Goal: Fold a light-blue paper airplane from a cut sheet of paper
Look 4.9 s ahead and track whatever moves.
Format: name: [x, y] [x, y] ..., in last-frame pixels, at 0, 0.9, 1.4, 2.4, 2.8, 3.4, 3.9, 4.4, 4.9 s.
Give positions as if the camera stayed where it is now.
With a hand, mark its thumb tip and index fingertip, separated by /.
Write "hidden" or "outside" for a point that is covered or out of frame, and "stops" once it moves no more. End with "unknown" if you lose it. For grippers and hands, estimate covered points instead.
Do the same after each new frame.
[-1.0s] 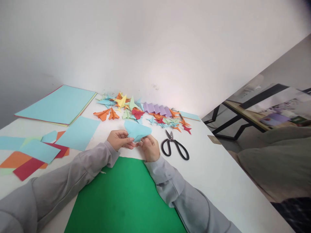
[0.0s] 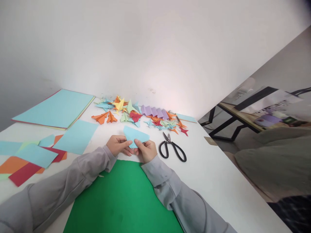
left hand: [135, 142]/[132, 145] [135, 140]/[128, 146] [136, 144]/[130, 146] [137, 145]/[132, 150] [137, 146]/[131, 150] [137, 146]/[132, 149] [137, 145]/[132, 148] [135, 142]/[132, 143] [134, 141]/[125, 147]

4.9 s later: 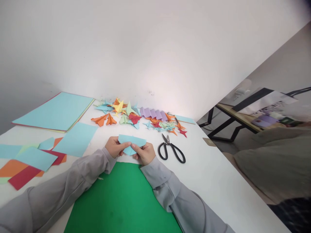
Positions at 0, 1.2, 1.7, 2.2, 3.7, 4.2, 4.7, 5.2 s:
left hand: [133, 143]/[125, 149] [133, 143]/[127, 147] [134, 146]/[129, 146] [133, 146]/[128, 148] [135, 146]/[130, 147] [136, 150]/[130, 148] [137, 150]/[132, 147] [137, 150]/[132, 146]
right hand: [132, 144]/[133, 152] [134, 143]/[134, 149] [134, 143]/[136, 148] [134, 143]/[136, 148] [134, 143]/[138, 148] [133, 143]/[137, 149] [133, 143]/[135, 149] [132, 144]/[133, 151]

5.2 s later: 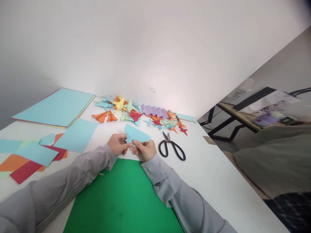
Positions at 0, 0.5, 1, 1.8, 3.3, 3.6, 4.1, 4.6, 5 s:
light-blue folded paper airplane: [136, 135] [136, 136] [136, 135] [138, 133] [137, 140] [136, 139] [138, 142] [135, 142] [135, 142]
left hand: [137, 146]/[133, 143] [137, 146]/[133, 145] [134, 139]/[127, 146] [128, 143]/[133, 133] [131, 138]/[130, 134] [129, 137]/[128, 133] [131, 138]/[131, 136] [132, 141]/[132, 131] [133, 140]/[131, 137]
right hand: [133, 140]/[134, 148] [135, 139]/[137, 150] [134, 140]/[135, 148] [141, 133]/[137, 146] [139, 140]/[138, 136] [141, 140]/[139, 136] [142, 139]/[140, 137] [138, 138]/[138, 137] [135, 140]/[136, 138]

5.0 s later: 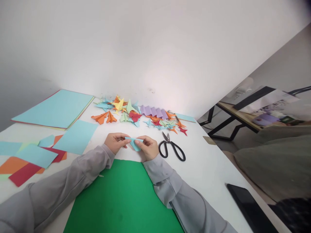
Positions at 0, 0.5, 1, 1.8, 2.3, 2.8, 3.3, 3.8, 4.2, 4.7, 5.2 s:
left hand: [133, 141]/[130, 138] [133, 140]/[131, 140] [134, 143]/[132, 141] [133, 140]/[131, 139] [134, 142]/[128, 144] [133, 140]/[128, 141] [128, 133]/[126, 134] [130, 137]/[131, 133] [131, 140]/[131, 133] [133, 143]/[131, 137] [133, 144]/[133, 136]
right hand: [134, 141]/[136, 139] [133, 142]/[134, 142] [133, 142]/[133, 142] [135, 140]/[134, 141] [136, 139]/[135, 140] [139, 138]/[136, 140] [138, 139]/[134, 137] [138, 140]/[136, 132] [136, 139]/[136, 139] [135, 141]/[137, 139] [134, 142]/[135, 140]

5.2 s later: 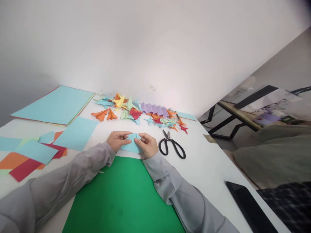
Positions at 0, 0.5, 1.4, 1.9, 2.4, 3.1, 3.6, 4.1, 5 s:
left hand: [134, 142]/[133, 134] [133, 140]/[132, 137] [133, 140]/[131, 140] [131, 136]/[130, 137] [133, 139]/[130, 130] [132, 135]/[131, 134] [134, 137]/[133, 137] stops
right hand: [134, 140]/[135, 138] [135, 139]/[135, 139] [133, 140]/[134, 144] [132, 142]/[135, 145] [139, 137]/[138, 139] [137, 137]/[136, 138] [134, 139]/[134, 142] [134, 140]/[133, 141] [133, 140]/[134, 138]

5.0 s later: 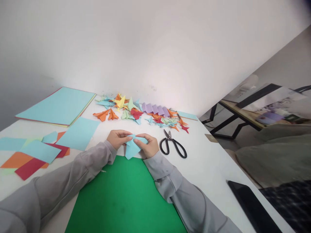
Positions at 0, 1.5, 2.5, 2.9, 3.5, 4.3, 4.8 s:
light-blue folded paper airplane: [133, 146] [134, 144] [134, 144] [133, 145] [131, 147] [128, 149] [129, 152]
left hand: [135, 137]/[133, 135] [135, 144]/[134, 136] [134, 139]/[133, 137] stops
right hand: [134, 140]/[135, 137] [136, 138]/[137, 138] [134, 139]/[136, 141] [135, 137]/[135, 139] [134, 141]/[134, 139] [133, 142]/[135, 145] [131, 143]/[133, 147]

